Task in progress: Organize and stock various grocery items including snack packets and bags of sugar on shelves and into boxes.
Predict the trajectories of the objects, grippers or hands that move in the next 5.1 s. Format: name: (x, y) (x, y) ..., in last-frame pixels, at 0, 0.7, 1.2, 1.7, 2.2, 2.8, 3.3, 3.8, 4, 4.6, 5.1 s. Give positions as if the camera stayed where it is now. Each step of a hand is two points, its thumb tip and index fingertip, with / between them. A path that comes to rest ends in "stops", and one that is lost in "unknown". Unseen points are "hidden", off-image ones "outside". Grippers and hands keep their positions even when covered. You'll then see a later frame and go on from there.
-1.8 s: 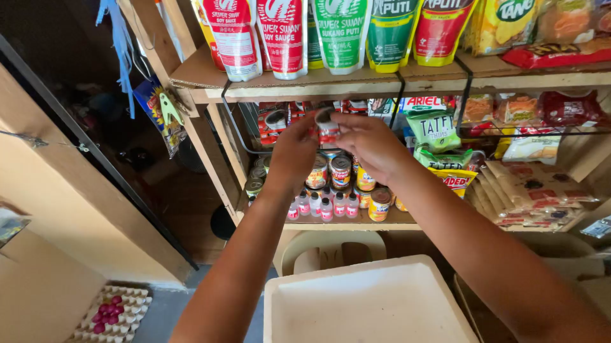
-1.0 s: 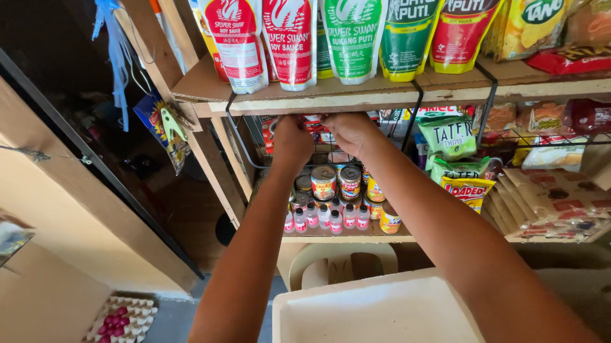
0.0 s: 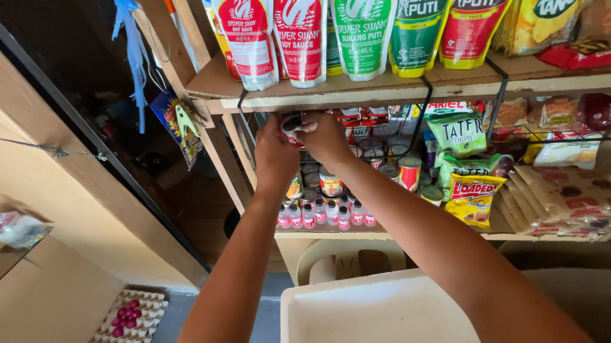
red coffee sachet: (293, 128) (340, 184) (414, 290) (463, 304) (500, 299) (492, 298) (482, 298) (449, 262) (440, 233) (369, 140) (339, 119)
left hand: (285, 139)/(284, 116) (328, 186)/(325, 182) (394, 271)/(396, 270) (439, 289)/(439, 288) (477, 294)/(470, 287) (461, 290)/(459, 289) (456, 274)/(443, 278) (428, 244)/(418, 246) (435, 244)/(412, 229) (351, 146)/(348, 136) (318, 116)/(308, 105)
right hand: (294, 134)/(297, 124) (360, 203)/(362, 188) (424, 306)/(435, 294) (470, 312)/(463, 302) (493, 299)/(495, 292) (485, 297)/(482, 287) (471, 286)/(464, 274) (451, 276)/(441, 240) (444, 249)/(435, 214) (379, 153)/(370, 137) (354, 108)/(357, 101)

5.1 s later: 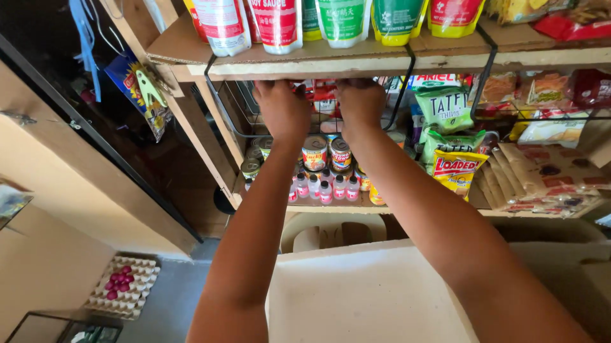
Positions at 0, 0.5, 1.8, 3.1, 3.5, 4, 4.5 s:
red coffee sachet: (320, 92) (307, 92) (294, 90) (257, 88) (265, 84) stops
yellow Loaded snack bag: (456, 172) (456, 172) (456, 172) (456, 172) (456, 172) (461, 173) (464, 206)
left hand: (299, 88)/(289, 76) (285, 79)/(280, 80) (275, 88)/(277, 77) (297, 85)/(300, 83) (419, 176)/(428, 164) (452, 191)/(443, 174) (466, 212)/(454, 204)
right hand: (337, 80)/(340, 73) (326, 76)/(334, 70) (302, 89)/(307, 82) (363, 154)/(357, 132) (475, 201)/(479, 186) (457, 192)/(466, 178) (482, 224)/(481, 203)

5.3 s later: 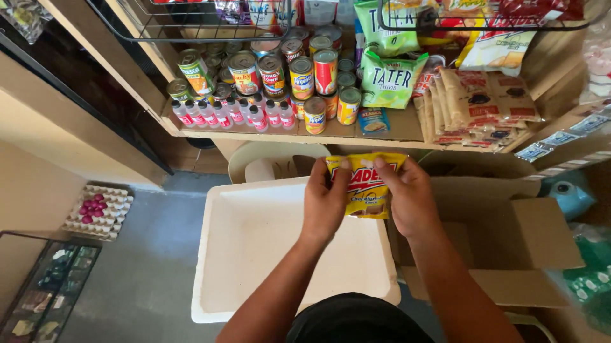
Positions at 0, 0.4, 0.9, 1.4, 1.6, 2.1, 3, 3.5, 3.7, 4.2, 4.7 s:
yellow Loaded snack bag: (366, 186) (348, 193) (367, 190) (339, 165) (339, 177) (323, 168) (350, 146) (356, 165) (357, 173) (361, 183) (335, 180)
left hand: (350, 166)/(349, 165) (319, 162)/(327, 178) (339, 170)/(339, 171) (327, 163)/(331, 163) (315, 158)/(309, 147) (281, 153)/(287, 156) (330, 175)/(321, 147) (342, 179)/(333, 160) (344, 185)/(334, 163) (339, 185)/(336, 171) (334, 184)/(325, 167)
right hand: (374, 168)/(373, 151) (372, 169)/(363, 169) (398, 155)/(383, 159) (364, 179)/(362, 160) (354, 190)/(354, 171) (366, 181)/(362, 171) (379, 169)/(376, 154) (362, 181)/(362, 160) (374, 172)/(403, 131) (387, 150)/(384, 150) (366, 151)/(373, 130)

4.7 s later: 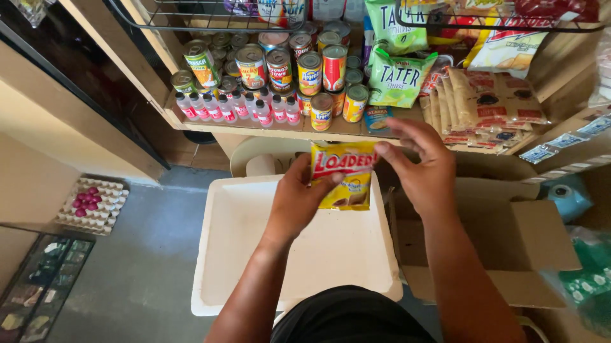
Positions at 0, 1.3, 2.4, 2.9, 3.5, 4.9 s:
yellow Loaded snack bag: (344, 175) (324, 147) outside outside outside (181, 8)
green Tater Thins bag: (399, 78) (399, 78) (399, 78) (399, 78) (399, 78) (426, 84)
left hand: (343, 178)/(333, 162) (299, 152)/(303, 141) outside (170, 19)/outside (173, 25)/outside (413, 81)/(395, 58)
right hand: (376, 146)/(384, 125) (350, 171)/(349, 155) (202, 10)/outside (190, 8)/outside (206, 19)/outside (435, 98)/(439, 95)

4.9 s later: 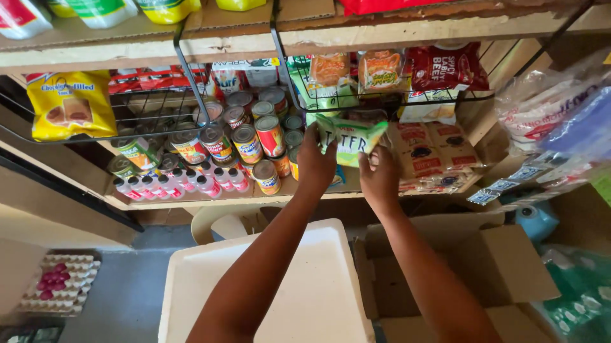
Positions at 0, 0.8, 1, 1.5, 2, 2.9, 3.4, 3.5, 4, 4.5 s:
green Tater Thins bag: (349, 142) (324, 230) (305, 242) (290, 258) (294, 266) (299, 236) (281, 229) (279, 231) (282, 227) (277, 231)
left hand: (335, 141)/(315, 123) (305, 215)/(304, 203) (283, 222)/(280, 205) (267, 234)/(267, 221) (258, 232)/(270, 236) (290, 268)/(283, 238) (266, 248)/(269, 240) (266, 252)/(272, 238) (272, 254)/(270, 236) (262, 251)/(267, 236)
right hand: (360, 155)/(365, 151) (340, 218)/(336, 206) (321, 233)/(321, 215) (319, 233)/(319, 221) (322, 217)/(322, 217) (316, 219)/(320, 210) (301, 248)/(300, 233) (302, 249)/(301, 234) (305, 246)/(302, 238) (300, 259)/(300, 234)

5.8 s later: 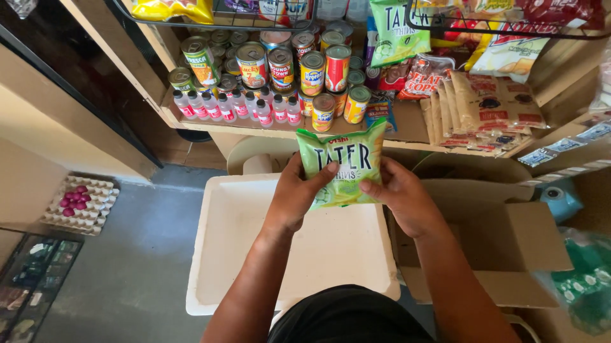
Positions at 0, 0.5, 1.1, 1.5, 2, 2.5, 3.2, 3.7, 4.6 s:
green Tater Thins bag: (344, 165) (306, 88) outside outside outside outside outside stops
green Tater Thins bag: (400, 31) (400, 31) (400, 31) (400, 31) (400, 31) (400, 31) (400, 31) (399, 45) (380, 174)
left hand: (334, 165)/(332, 155) (277, 121)/(244, 92) (239, 51)/outside (226, 26)/outside (223, 11)/outside (229, 11)/outside (376, 62)/(374, 32) (397, 52)/(380, 25) (392, 180)/(374, 154)
right hand: (362, 183)/(361, 162) (338, 109)/(356, 90) (257, 33)/outside (257, 7)/outside outside (254, 2)/outside (421, 49)/(436, 28) (425, 48)/(441, 21) (402, 176)/(401, 160)

